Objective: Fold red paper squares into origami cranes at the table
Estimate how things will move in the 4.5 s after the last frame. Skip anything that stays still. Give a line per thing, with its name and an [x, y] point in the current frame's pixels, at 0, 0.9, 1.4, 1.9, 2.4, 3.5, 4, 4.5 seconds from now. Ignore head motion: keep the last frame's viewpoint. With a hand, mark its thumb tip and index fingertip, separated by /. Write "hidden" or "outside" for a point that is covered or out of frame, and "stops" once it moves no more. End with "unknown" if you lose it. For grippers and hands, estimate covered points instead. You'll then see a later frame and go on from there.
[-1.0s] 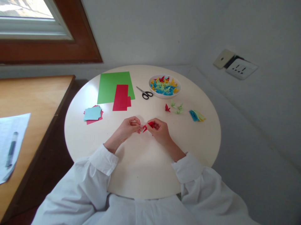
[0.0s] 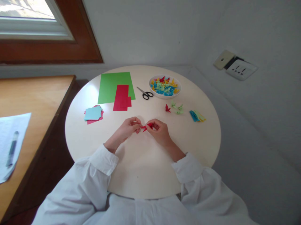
left hand: [142, 128]/[141, 126] [145, 128]/[141, 125] [146, 128]/[142, 125] [145, 124]/[139, 123] stops

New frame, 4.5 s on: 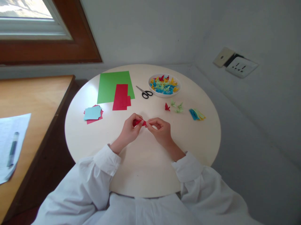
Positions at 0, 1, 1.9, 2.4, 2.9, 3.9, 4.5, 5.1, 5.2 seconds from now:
left hand: [144, 121]/[141, 123] [142, 121]/[140, 121] [145, 125]/[147, 119] [145, 124]/[148, 121] [145, 122]/[145, 122] stops
right hand: [147, 124]/[148, 126] [147, 122]/[149, 119] [146, 123]/[148, 118] [147, 122]/[150, 117] [148, 121]/[150, 115] [148, 122]/[145, 120] stops

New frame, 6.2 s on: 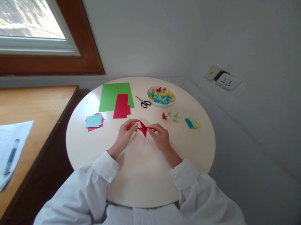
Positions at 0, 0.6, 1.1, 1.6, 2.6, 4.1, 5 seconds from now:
left hand: [138, 124]/[139, 122] [142, 128]/[139, 128] [144, 132]/[143, 133] [144, 132]/[144, 133] [145, 131]/[144, 134] [144, 133]/[140, 131] [145, 131]/[141, 129]

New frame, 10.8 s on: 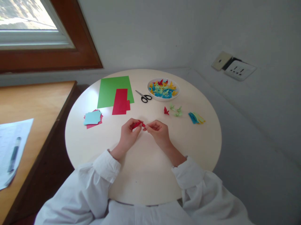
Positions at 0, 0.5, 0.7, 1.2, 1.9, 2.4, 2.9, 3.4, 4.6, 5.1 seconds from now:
left hand: [142, 125]/[141, 124] [141, 124]/[140, 124] [140, 124]/[140, 123] [142, 126]/[142, 122] [143, 129]/[146, 120] [143, 127]/[143, 119] [145, 125]/[145, 127] [144, 126]/[143, 123] [144, 122]/[143, 120] [143, 122]/[142, 119]
right hand: [144, 125]/[148, 127] [145, 125]/[150, 124] [146, 124]/[148, 123] [144, 125]/[148, 123] [146, 124]/[150, 122] [145, 125]/[147, 124] [147, 126]/[143, 123] [147, 125]/[144, 126] [146, 123]/[144, 124] [146, 122]/[144, 121]

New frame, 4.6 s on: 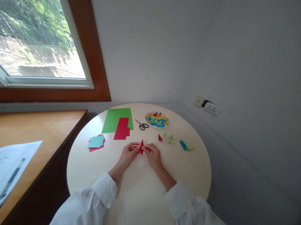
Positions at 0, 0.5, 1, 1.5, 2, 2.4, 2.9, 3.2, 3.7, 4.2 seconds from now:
left hand: [141, 146]/[140, 145] [141, 147]/[139, 145] [142, 149]/[141, 147] [141, 149]/[141, 147] [139, 146]/[138, 147] [137, 143]/[136, 143] [136, 143]/[136, 143] [135, 144]/[137, 142] [138, 146]/[137, 140] [136, 144]/[136, 144]
right hand: [143, 148]/[142, 149] [143, 147]/[142, 146] [142, 149]/[141, 148] [143, 148]/[144, 145] [140, 151]/[143, 140] [142, 147]/[144, 141] [144, 146]/[143, 143] [144, 146]/[144, 143] [147, 144]/[146, 142] [145, 144]/[142, 144]

